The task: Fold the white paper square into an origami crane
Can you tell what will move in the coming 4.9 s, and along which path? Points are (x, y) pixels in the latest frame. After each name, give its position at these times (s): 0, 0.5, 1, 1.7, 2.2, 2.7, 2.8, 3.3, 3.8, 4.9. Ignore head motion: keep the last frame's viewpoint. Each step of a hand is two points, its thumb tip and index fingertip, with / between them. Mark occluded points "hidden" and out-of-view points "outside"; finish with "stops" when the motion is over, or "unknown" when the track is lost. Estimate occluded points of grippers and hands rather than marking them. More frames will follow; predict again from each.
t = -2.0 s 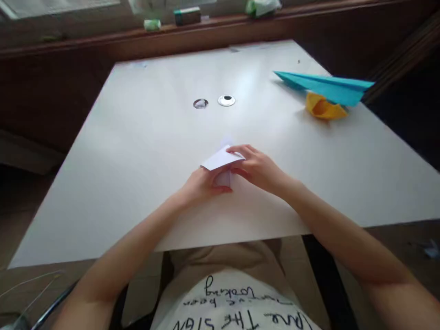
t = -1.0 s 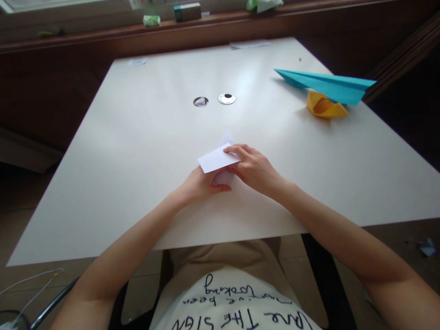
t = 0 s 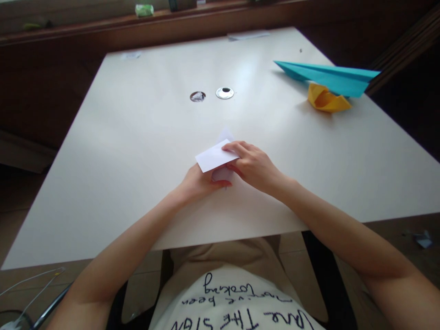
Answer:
left hand: (229, 183)/(230, 161) (228, 183)/(231, 162) (227, 187)/(231, 161) (227, 185)/(233, 168) (224, 186)/(230, 168) (224, 187)/(231, 165) (224, 186)/(231, 164) (224, 187)/(231, 165) (224, 186)/(231, 165) (227, 185)/(236, 175)

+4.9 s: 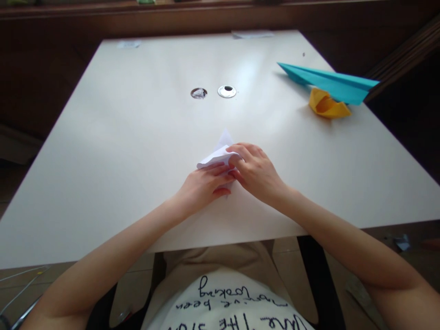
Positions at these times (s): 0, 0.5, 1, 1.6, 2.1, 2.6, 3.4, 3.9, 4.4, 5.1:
white folded origami paper: (221, 159) (221, 161) (222, 165) (221, 166) (225, 147) (228, 139) (228, 149) (229, 154) (234, 152) (229, 156)
left hand: (227, 188)/(236, 179) (227, 194)/(234, 188) (226, 209)/(232, 203) (221, 215)/(231, 197) (199, 166)/(192, 154) (229, 177)/(231, 157) (214, 171)/(232, 166) (216, 197)/(227, 189) (229, 179)/(234, 172) (223, 185)/(236, 176)
right hand: (234, 166)/(228, 164) (235, 166)/(230, 166) (235, 168)/(229, 164) (234, 168)/(229, 163) (241, 156)/(244, 157) (245, 158)/(250, 162) (245, 171)/(248, 177) (246, 160)/(244, 166) (248, 159)/(244, 157) (249, 159)/(246, 160)

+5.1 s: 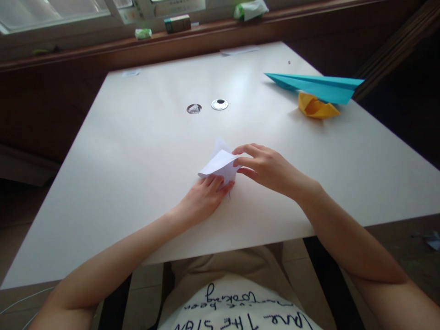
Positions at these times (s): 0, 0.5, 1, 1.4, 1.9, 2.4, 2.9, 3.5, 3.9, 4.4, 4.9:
white folded origami paper: (222, 166) (218, 166) (218, 164) (219, 165) (217, 168) (216, 164) (220, 167) (223, 165) (226, 157) (226, 163) (226, 165)
left hand: (219, 193)/(231, 183) (217, 195)/(231, 186) (217, 195)/(231, 184) (220, 190)/(231, 176) (219, 189)/(229, 178) (221, 188)/(227, 176) (221, 189)/(231, 172) (220, 183)/(222, 171) (240, 166)/(233, 170) (232, 166)/(230, 168) (228, 166)/(229, 165)
right hand: (240, 168)/(237, 169) (232, 165)/(231, 170) (231, 167)/(228, 165) (240, 163)/(236, 168) (232, 163)/(229, 169) (226, 169)/(224, 171) (239, 166)/(235, 163) (236, 167)/(233, 153) (234, 169)/(231, 153) (231, 173)/(230, 156) (229, 186)/(228, 156)

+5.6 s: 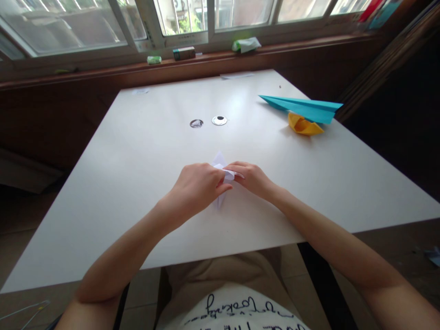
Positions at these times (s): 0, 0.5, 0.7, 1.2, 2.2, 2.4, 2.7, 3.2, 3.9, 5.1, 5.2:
white folded origami paper: (224, 175) (217, 187) (216, 188) (215, 189) (221, 197) (222, 198) (225, 198) (224, 201) (218, 201) (224, 207) (224, 206)
left hand: (229, 186)/(215, 190) (225, 164)/(230, 168) (222, 159)/(223, 158) (216, 151)/(225, 154) (230, 156)/(230, 156) (231, 157)/(232, 157) (238, 159)/(234, 156) (240, 165)/(238, 155) (240, 159)/(239, 158) (236, 153)/(235, 155) (232, 148)/(232, 152)
right hand: (231, 175)/(222, 173) (227, 178)/(223, 179) (226, 180)/(224, 181) (228, 173)/(224, 184) (228, 180)/(225, 179) (229, 180)/(226, 177) (228, 179)/(226, 178) (227, 180)/(228, 182) (228, 185)/(230, 186) (230, 186)/(232, 189) (230, 185)/(231, 191)

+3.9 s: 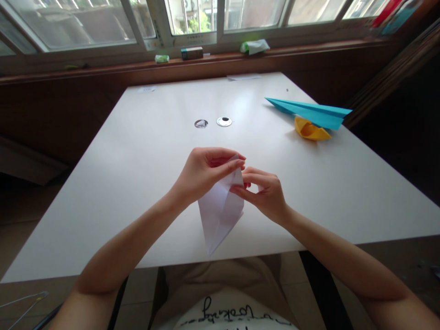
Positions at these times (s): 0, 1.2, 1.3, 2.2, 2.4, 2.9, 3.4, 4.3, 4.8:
white folded origami paper: (221, 204) (227, 211) (227, 211) (227, 199) (226, 199) (227, 200) (229, 200) (224, 196) (228, 202)
left hand: (247, 163)/(245, 162) (242, 156)/(241, 158) (239, 152)/(237, 155) (229, 141)/(230, 142) (230, 141)/(231, 144) (235, 144)/(235, 147) (236, 146)/(236, 148) (236, 155)/(234, 163) (248, 164)/(242, 173)
right hand: (232, 189)/(234, 190) (234, 190)/(235, 193) (235, 189)/(235, 195) (241, 182)/(233, 187) (238, 185)/(232, 187) (235, 184)/(231, 186) (233, 184)/(233, 189) (233, 182)/(232, 183) (236, 178)/(235, 183)

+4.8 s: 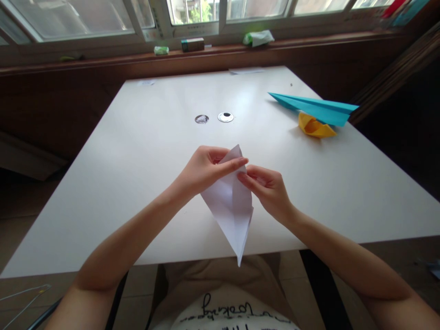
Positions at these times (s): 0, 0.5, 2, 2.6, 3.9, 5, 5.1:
white folded origami paper: (231, 201) (230, 203) (173, 192) (217, 171) (234, 183) (236, 201) (235, 200)
left hand: (253, 161)/(246, 170) (252, 158)/(251, 168) (175, 74)/(196, 99) (194, 94)/(205, 118) (211, 104)/(220, 119) (231, 124)/(243, 124) (226, 120)/(237, 121)
right hand: (240, 175)/(237, 181) (239, 178)/(248, 190) (187, 123)/(192, 137) (227, 80)/(230, 102) (255, 144)/(220, 147) (254, 166)/(253, 176) (248, 166)/(240, 172)

